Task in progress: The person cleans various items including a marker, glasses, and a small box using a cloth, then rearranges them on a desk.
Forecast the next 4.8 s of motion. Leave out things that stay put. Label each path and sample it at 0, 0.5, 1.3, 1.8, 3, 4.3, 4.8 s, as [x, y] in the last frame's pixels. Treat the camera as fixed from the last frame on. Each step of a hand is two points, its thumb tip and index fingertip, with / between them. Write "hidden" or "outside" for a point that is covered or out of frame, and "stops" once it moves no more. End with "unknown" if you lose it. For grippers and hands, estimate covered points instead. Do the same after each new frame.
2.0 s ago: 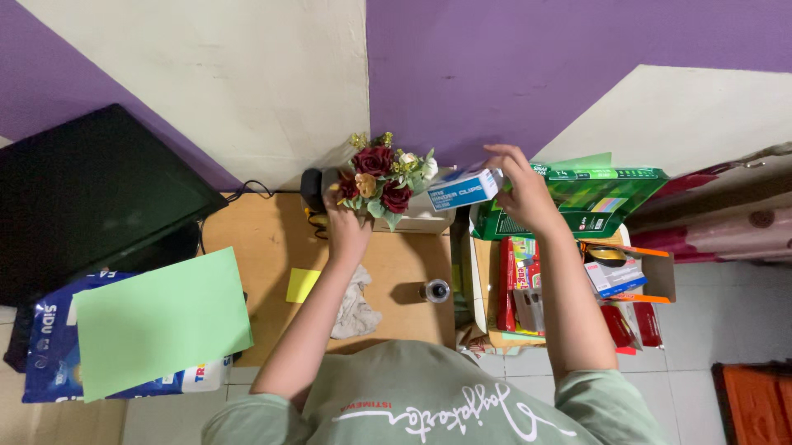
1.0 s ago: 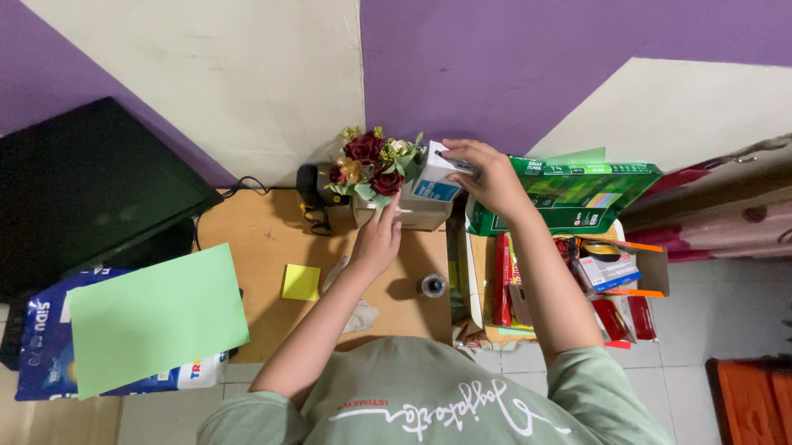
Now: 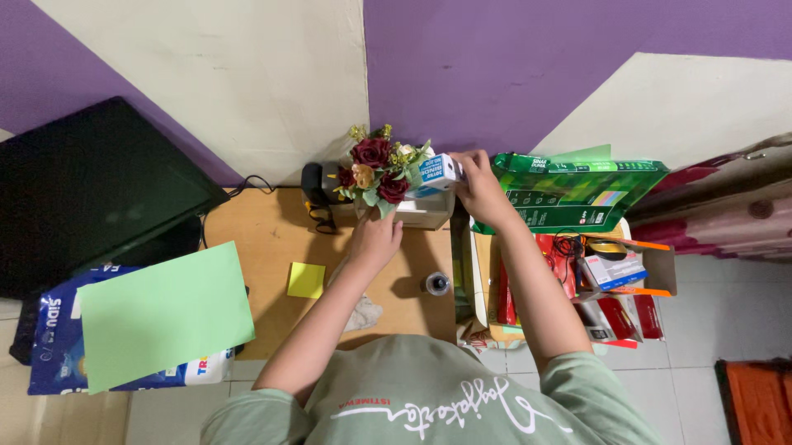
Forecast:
blue and white binder clips box: [437, 174] [437, 175] [425, 181] [451, 161] [454, 182] [420, 189] [418, 190]
left hand: [400, 224]/[397, 199] [398, 223]/[389, 204] [392, 223]/[389, 194] [380, 193]/[343, 176] [342, 185]/[329, 156] [345, 196]/[344, 196] [350, 198]/[344, 199]
right hand: [457, 187]/[449, 155] [459, 190]/[462, 165] [449, 206]/[448, 168] [455, 183]/[467, 149] [453, 192]/[463, 167] [416, 212]/[411, 160] [404, 208]/[414, 174]

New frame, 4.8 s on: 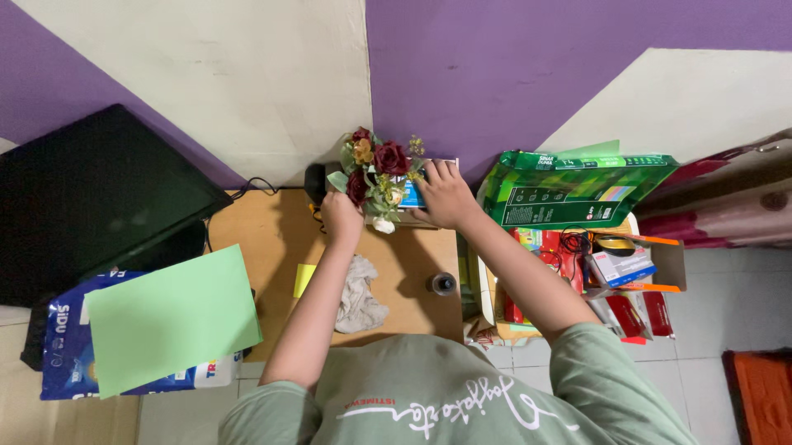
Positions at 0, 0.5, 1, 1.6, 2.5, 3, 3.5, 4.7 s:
yellow sticky note pad: [303, 281] [303, 281] [323, 276] [340, 276] [465, 177] [433, 153] stops
left hand: [355, 201]/[350, 201] [342, 228]/[339, 217] [335, 281]/[308, 260] [330, 282]/[329, 277] [428, 228]/[427, 207] [419, 239]/[425, 221] [403, 272]/[408, 258] [434, 309]/[429, 306]
right hand: [410, 210]/[420, 175] [420, 212]/[415, 189] [434, 225]/[429, 199] [398, 276]/[390, 256] [473, 172]/[474, 164] [446, 151]/[448, 145] [469, 191]/[471, 166] [672, 324]/[673, 318]

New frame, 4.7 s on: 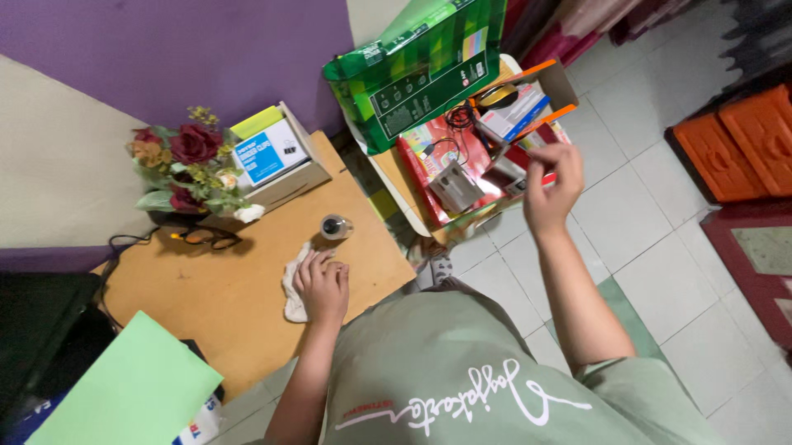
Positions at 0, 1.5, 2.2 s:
small white box with blue stripe: [515, 114] [490, 120] [493, 101]
left hand: [346, 268]/[340, 268] [471, 158]/[469, 152] [457, 164]/[455, 158]
right hand: [538, 159]/[535, 153] [511, 132]/[501, 102] [517, 100]/[510, 87]

